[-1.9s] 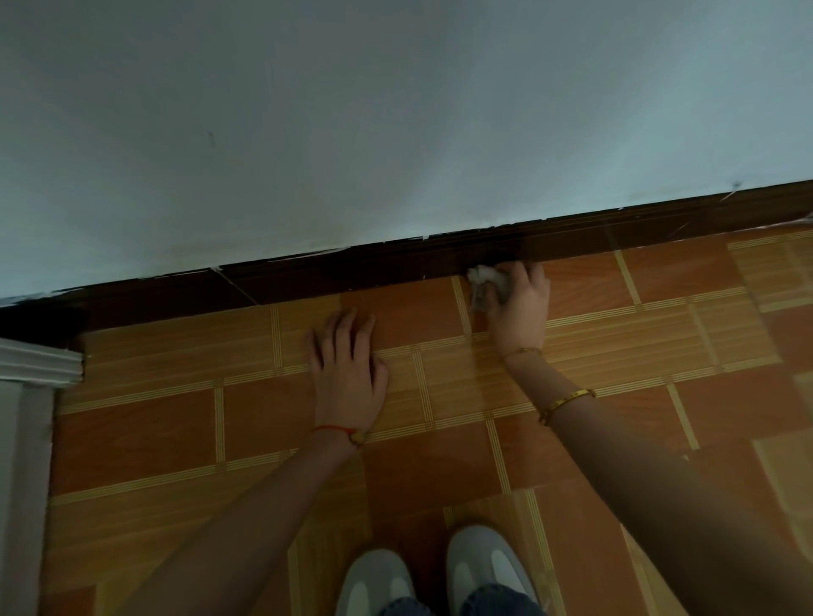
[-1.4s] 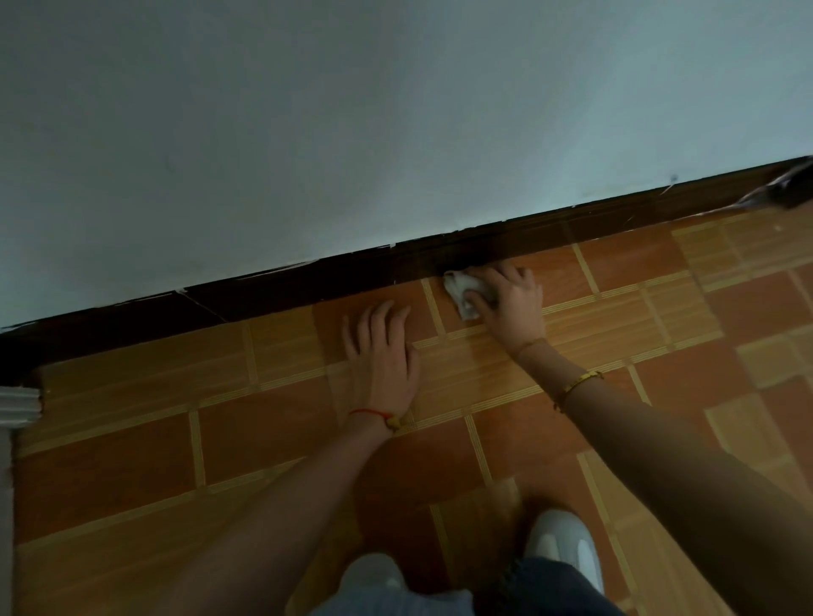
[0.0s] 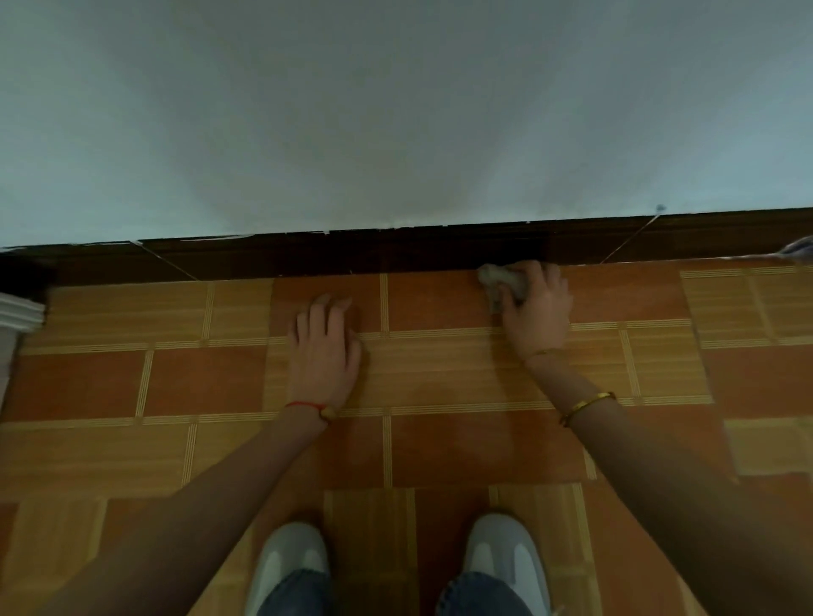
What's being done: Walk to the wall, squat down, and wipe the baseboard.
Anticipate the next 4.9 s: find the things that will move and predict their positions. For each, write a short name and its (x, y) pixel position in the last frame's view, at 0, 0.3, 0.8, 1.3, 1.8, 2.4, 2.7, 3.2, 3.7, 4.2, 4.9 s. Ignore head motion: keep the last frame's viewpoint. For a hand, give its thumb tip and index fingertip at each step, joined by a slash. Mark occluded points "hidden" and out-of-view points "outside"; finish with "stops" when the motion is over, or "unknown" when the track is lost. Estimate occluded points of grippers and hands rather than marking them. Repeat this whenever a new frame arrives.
crumpled gray cleaning cloth: (500, 282) (496, 282) (523, 260) (467, 253) (400, 253) (365, 253) (476, 251) (393, 252) (414, 263) (528, 265) (488, 279)
left hand: (347, 335)/(343, 304) (384, 333)/(379, 303) stops
right hand: (509, 290)/(519, 270) (503, 291)/(513, 271) (526, 261)/(549, 254) (470, 263)/(490, 247) (401, 263)/(414, 245) (378, 261)/(377, 248) (476, 258)/(490, 244) (400, 264)/(404, 248) (416, 276)/(428, 257) (526, 275)/(543, 257) (493, 293)/(499, 276)

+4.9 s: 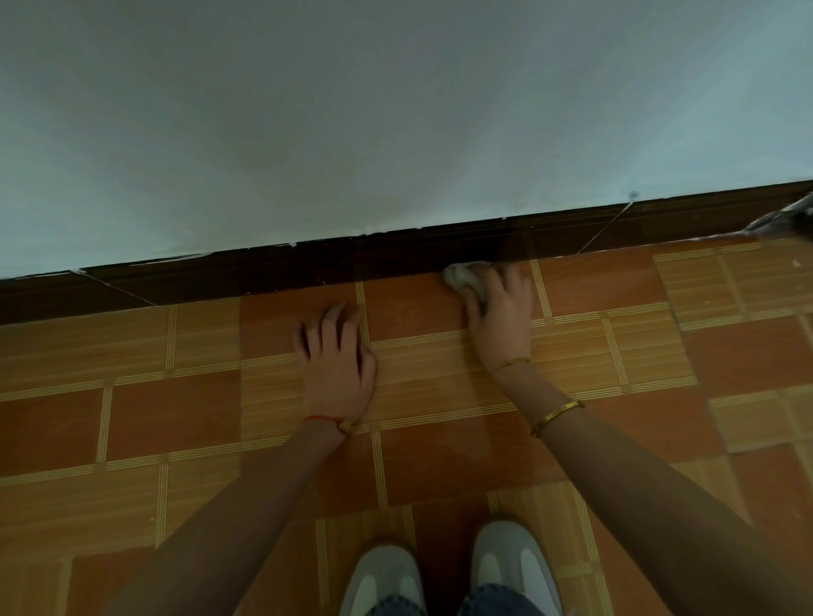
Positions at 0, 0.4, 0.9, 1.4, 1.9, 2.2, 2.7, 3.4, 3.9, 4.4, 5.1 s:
crumpled gray cleaning cloth: (467, 278) (480, 280) (486, 284) (568, 269) (571, 270) (571, 266) (605, 263) (606, 246) (553, 244) (482, 246) (531, 248)
left hand: (360, 344)/(354, 313) (395, 341)/(385, 308) (439, 332)/(429, 300) (440, 331)/(429, 299) (439, 328)/(430, 297) (442, 328)/(428, 301) (457, 341)/(445, 306) (462, 333)/(450, 302) stops
right hand: (474, 292)/(478, 274) (485, 287)/(489, 266) (497, 291)/(496, 272) (579, 279)/(581, 263) (581, 276)/(583, 259) (583, 277)/(585, 257) (613, 271)/(620, 253) (602, 250)/(623, 238) (555, 250)/(575, 231) (480, 258)/(492, 236) (534, 258)/(547, 239)

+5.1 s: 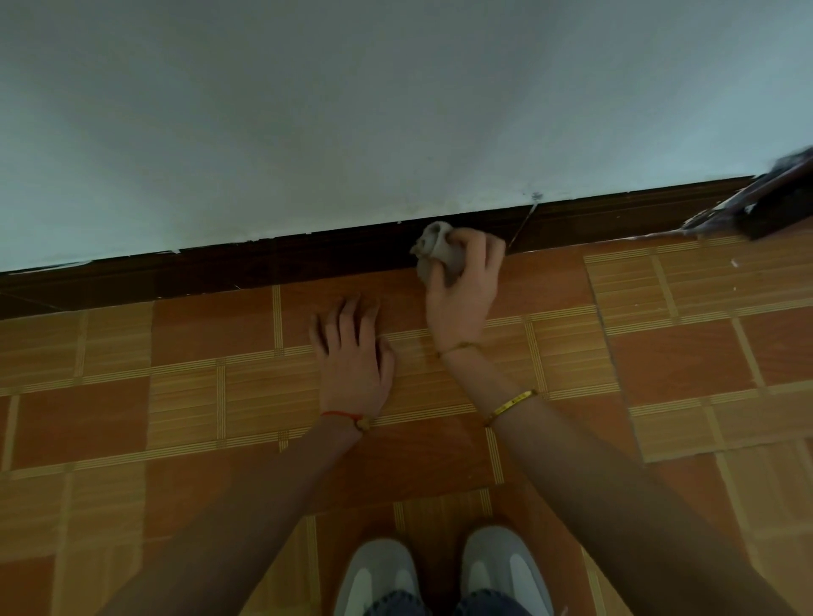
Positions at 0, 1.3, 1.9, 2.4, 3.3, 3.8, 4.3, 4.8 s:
crumpled gray cleaning cloth: (438, 250) (430, 248) (482, 246) (530, 254) (499, 279) (533, 269) (622, 251) (613, 258)
left hand: (380, 339)/(371, 305) (380, 339)/(372, 304) (380, 339)/(371, 304) (380, 339)/(370, 304) (458, 330)/(451, 299) (461, 330)/(452, 296) (466, 330)/(454, 295) (514, 320)/(499, 287)
right hand: (442, 260)/(453, 241) (432, 257)/(443, 235) (484, 256)/(498, 234) (530, 264)/(542, 245) (511, 290)/(509, 267) (550, 278)/(549, 257) (636, 261)/(638, 240) (627, 267)/(626, 245)

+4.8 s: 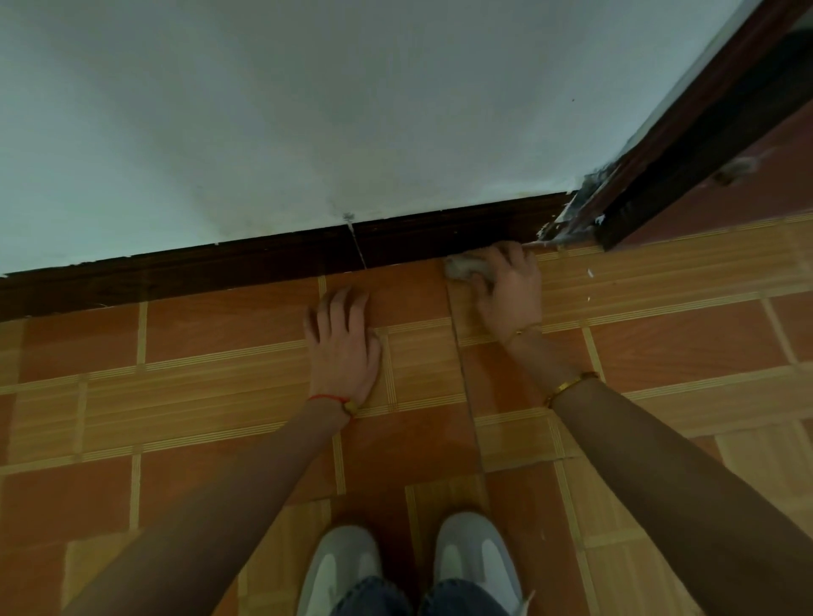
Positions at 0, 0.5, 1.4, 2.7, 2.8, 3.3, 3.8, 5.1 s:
crumpled gray cleaning cloth: (467, 268) (441, 277) (555, 221) (505, 242) (538, 237) (447, 244) (489, 221) (463, 229)
left hand: (368, 331)/(361, 298) (369, 330)/(359, 298) (367, 331)/(359, 297) (367, 331)/(359, 297) (367, 332)/(359, 297) (367, 331)/(359, 297) (367, 331)/(359, 296) (324, 348)/(316, 318)
right hand: (480, 276)/(479, 256) (457, 286)/(451, 265) (556, 229)/(581, 213) (508, 253)/(522, 229) (547, 255)/(562, 228) (449, 253)/(465, 234) (490, 225)/(509, 209) (462, 232)/(480, 216)

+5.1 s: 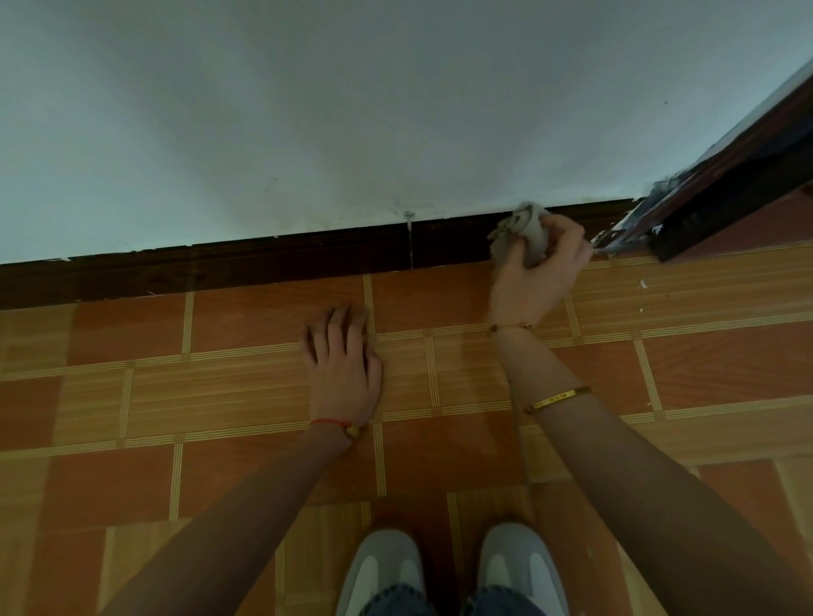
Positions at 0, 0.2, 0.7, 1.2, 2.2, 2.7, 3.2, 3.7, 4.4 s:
crumpled gray cleaning cloth: (521, 234) (450, 242) (621, 220) (558, 243) (584, 261) (561, 264) (438, 282) (511, 268) (486, 270)
left hand: (367, 348)/(359, 317) (367, 348)/(358, 315) (426, 342)/(423, 305) (436, 334)/(429, 301) (435, 337)/(429, 302) (427, 339)/(421, 307) (380, 350)/(373, 317) (350, 357)/(341, 327) (319, 350)/(308, 321)
right hand: (520, 237)/(541, 221) (449, 249)/(464, 228) (626, 233)/(647, 209) (560, 251)/(575, 229) (595, 272)/(602, 252) (572, 270)/(576, 249) (452, 289)/(453, 267) (514, 273)/(530, 258) (488, 275)/(503, 261)

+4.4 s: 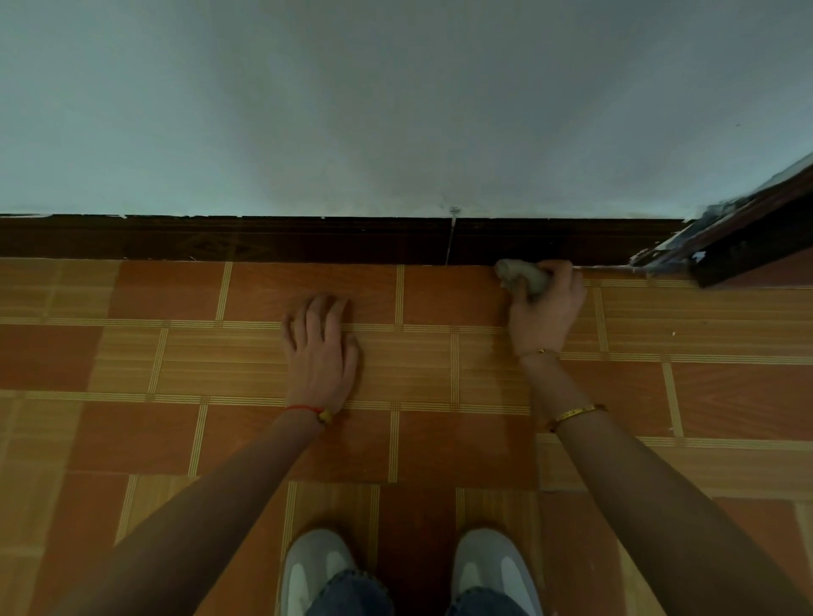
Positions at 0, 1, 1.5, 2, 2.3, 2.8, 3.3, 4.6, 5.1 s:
crumpled gray cleaning cloth: (521, 276) (491, 276) (423, 281) (466, 269) (438, 254) (447, 247) (517, 247) (671, 247) (608, 265)
left hand: (347, 334)/(340, 304) (345, 338)/(336, 305) (346, 337)/(336, 306) (347, 337)/(337, 307) (346, 337)/(337, 308) (345, 339)/(337, 306) (346, 338)/(336, 307) (421, 328)/(416, 294) (419, 329)/(416, 295)
right hand: (522, 281)/(539, 268) (495, 285)/(510, 267) (438, 289)/(436, 267) (468, 272)/(486, 263) (445, 254)/(464, 241) (450, 244)/(471, 236) (521, 245)/(541, 234) (677, 262)/(703, 241) (616, 277)/(638, 259)

